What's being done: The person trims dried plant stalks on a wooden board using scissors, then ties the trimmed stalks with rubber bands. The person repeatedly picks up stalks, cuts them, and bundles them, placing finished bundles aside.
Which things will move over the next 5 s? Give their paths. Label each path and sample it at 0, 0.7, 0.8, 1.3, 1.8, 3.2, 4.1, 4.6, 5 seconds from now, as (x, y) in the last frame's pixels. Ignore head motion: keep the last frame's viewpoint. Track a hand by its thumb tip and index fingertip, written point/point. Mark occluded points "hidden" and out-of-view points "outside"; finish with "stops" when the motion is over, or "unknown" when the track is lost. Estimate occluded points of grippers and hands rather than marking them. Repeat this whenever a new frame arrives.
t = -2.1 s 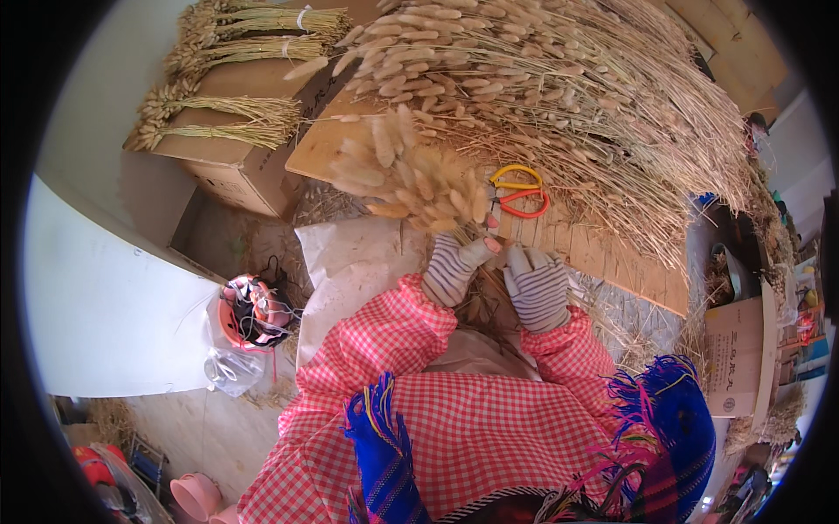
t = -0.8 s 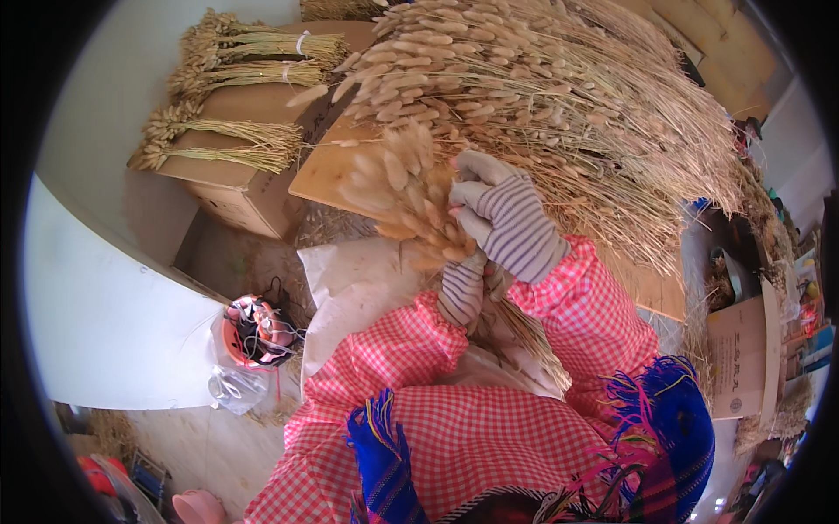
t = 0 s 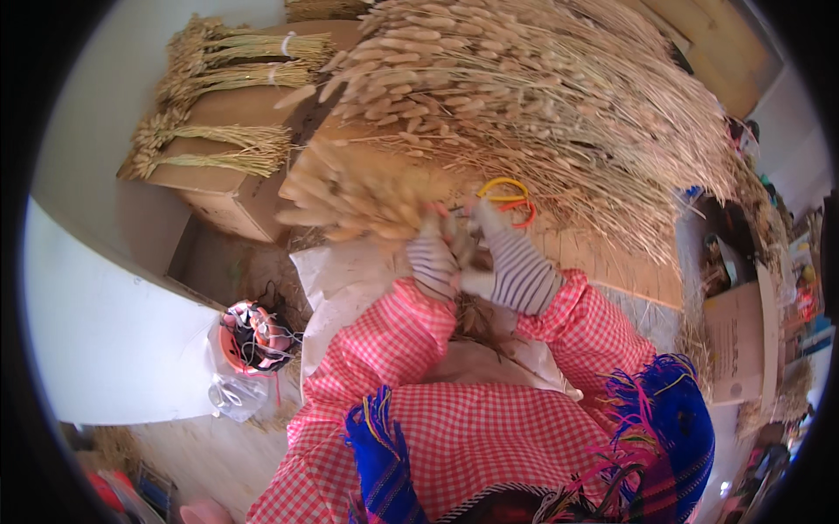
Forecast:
bunch of dried bunny tail grass: (391, 210) (368, 212) (379, 208) (346, 206) (462, 199) (425, 224) (460, 212) (528, 209) (530, 225)
left hand: (427, 206)/(445, 202) (385, 183)/(408, 192) (396, 182)/(420, 193) (365, 177)/(389, 187) (485, 184)/(502, 207) (449, 208)/(471, 215) (497, 238)/(496, 232) (547, 251)/(555, 249) (544, 274)/(551, 278)
right hand: (464, 267)/(472, 207) (704, 337)/(716, 318) (665, 315)/(686, 289) (678, 322)/(677, 317) (578, 313)/(577, 288) (554, 283)/(556, 272) (506, 291)/(509, 277) (548, 290)/(543, 293) (535, 303)/(529, 309)

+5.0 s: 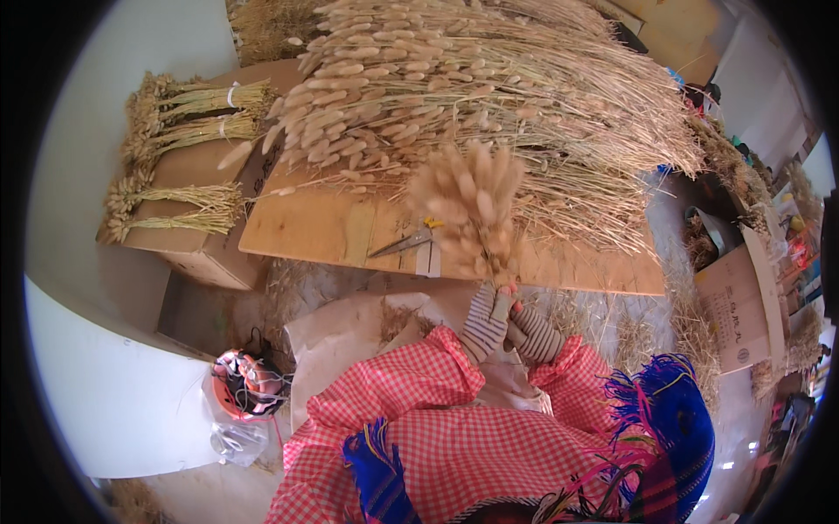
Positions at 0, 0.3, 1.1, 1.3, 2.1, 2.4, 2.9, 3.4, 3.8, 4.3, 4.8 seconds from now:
bunch of dried bunny tail grass: (485, 242) (482, 247) (481, 227) (479, 229) (516, 270) (517, 270) (520, 272) (527, 279) stops
left hand: (505, 290)/(514, 292) (503, 294)/(508, 297) (517, 304)/(519, 301) (517, 305)/(519, 302) (521, 306)/(523, 304) (521, 305)/(522, 303) (524, 308)/(525, 304) (527, 311)/(528, 307) (529, 312)/(528, 308) stops
right hand: (502, 319)/(498, 325) (522, 321)/(515, 309) (492, 238)/(500, 219) (493, 239)/(500, 224) (529, 233)/(530, 200) (525, 236)/(524, 216) (546, 229)/(546, 218) (532, 245)/(533, 223) (532, 246)/(523, 228) (540, 262)/(539, 239) (561, 242)/(559, 229)

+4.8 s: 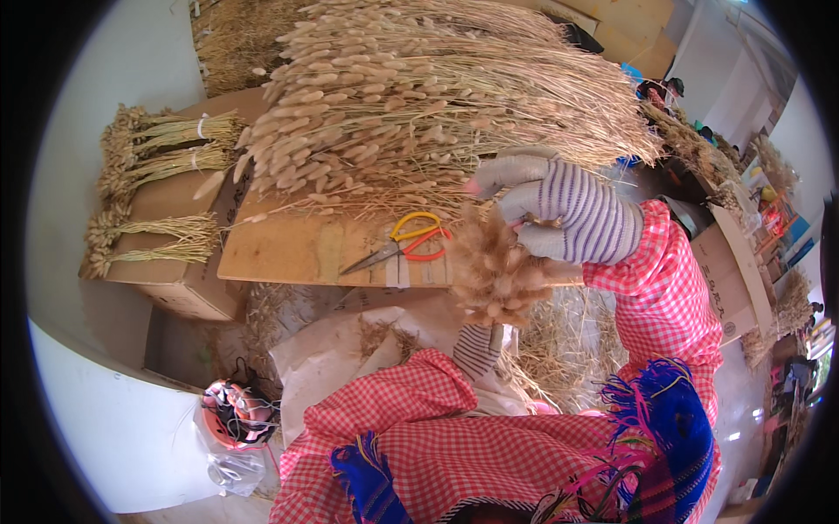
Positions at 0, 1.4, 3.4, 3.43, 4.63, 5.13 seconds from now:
bunch of dried bunny tail grass: (496, 278) (509, 283) (500, 287) (500, 287) (498, 300) (500, 280)
right hand: (515, 237)/(512, 226) (499, 229)/(502, 214) (489, 250)/(498, 223) (493, 252)/(500, 226) (480, 240)/(463, 211) (488, 223)/(497, 211)

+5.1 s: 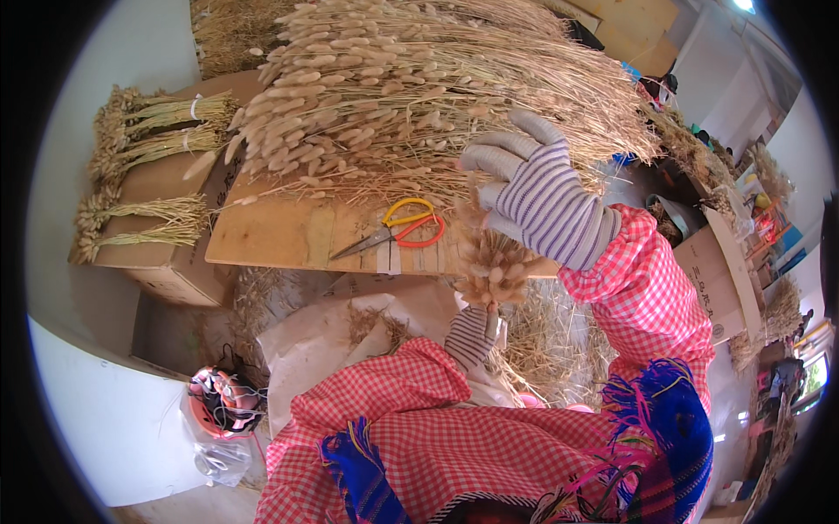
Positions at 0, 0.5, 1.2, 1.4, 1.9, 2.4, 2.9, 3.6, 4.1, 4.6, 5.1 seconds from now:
bunch of dried bunny tail grass: (493, 270) (494, 270) (474, 263) (476, 264) (459, 269) (445, 262) (426, 282) (454, 301) (458, 321) (446, 311) (459, 301)
left hand: (497, 318)/(486, 308) (495, 319)/(485, 307) (491, 325)/(482, 306) (496, 323)/(488, 303) (499, 332)/(497, 318) (486, 316)/(492, 314) (485, 302)/(489, 303) (441, 265)/(448, 269) (462, 290)/(467, 295) (438, 261)/(445, 268) (457, 276)/(462, 286)
right hand: (485, 209)/(494, 198) (482, 215)/(492, 190) (536, 244)/(539, 224) (529, 224)/(534, 212) (551, 216)/(548, 194) (484, 326)/(483, 309) (494, 329)/(487, 314) (520, 302)/(512, 282) (485, 275)/(461, 265) (499, 280)/(470, 274) (487, 256)/(466, 250)

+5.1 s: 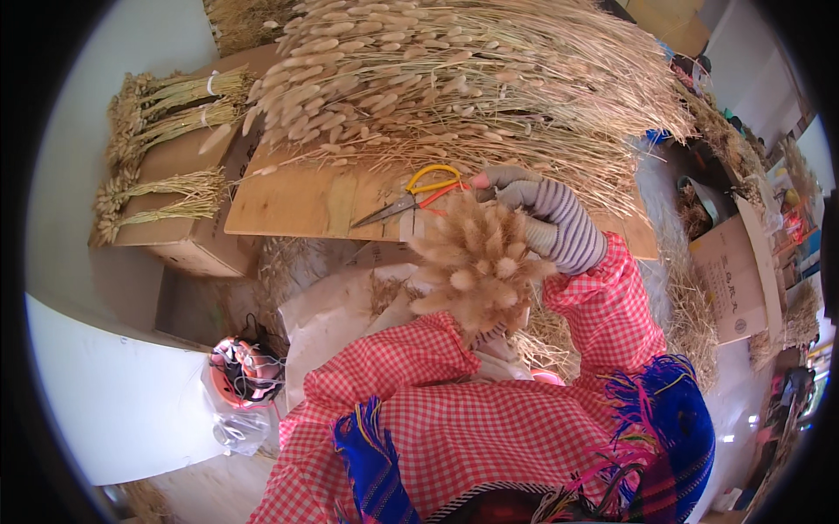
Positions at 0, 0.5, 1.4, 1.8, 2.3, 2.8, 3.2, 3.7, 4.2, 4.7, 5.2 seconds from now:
bunch of dried bunny tail grass: (482, 272) (487, 250) (470, 251) (464, 252) (466, 223) (449, 202) (466, 208) (458, 194) (371, 165) (360, 186) (365, 187)
left hand: (482, 247)/(487, 257) (499, 258)/(503, 269) (502, 265)/(503, 279) (475, 226)/(480, 243) (498, 239)/(499, 258) (486, 218)/(487, 226) (463, 219)/(480, 213) (476, 229)/(487, 218) (403, 232)/(409, 212) (393, 236)/(406, 242) (396, 238)/(410, 245)
right hand: (511, 226)/(490, 219) (518, 215)/(514, 188) (535, 210)/(532, 193) (488, 209)/(484, 197) (521, 178)/(518, 151) (498, 247)/(505, 215) (476, 245)/(477, 223) (459, 211)/(454, 207) (371, 193)/(376, 202) (516, 128)/(511, 119) (526, 124)/(528, 122)

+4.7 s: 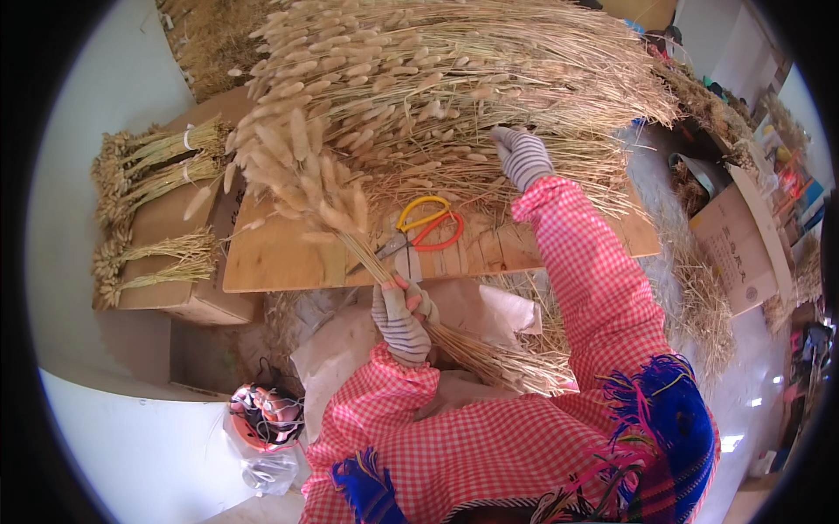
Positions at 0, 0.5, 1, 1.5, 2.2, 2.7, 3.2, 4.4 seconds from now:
bunch of dried bunny tail grass: (347, 233) (352, 234) (351, 238) (353, 239) (358, 240) (370, 242) (385, 239) (405, 237)
thin straw tie: hidden hidden (439, 219) (461, 239) (505, 228) (425, 277) (430, 279) (433, 281)
left hand: (388, 279)/(401, 282) (391, 280)/(406, 285) (384, 277)/(404, 272) (384, 281)/(404, 274) (393, 273)/(409, 273) (410, 274)/(427, 275) (425, 274)/(435, 270) (439, 281)/(451, 279)
right hand: (497, 145)/(491, 136) (507, 138)/(508, 135) (453, 216)/(450, 209) (469, 245)/(462, 236) (515, 237)/(508, 223) (437, 285)/(437, 274) (440, 283)/(446, 275) (429, 280)/(435, 282)

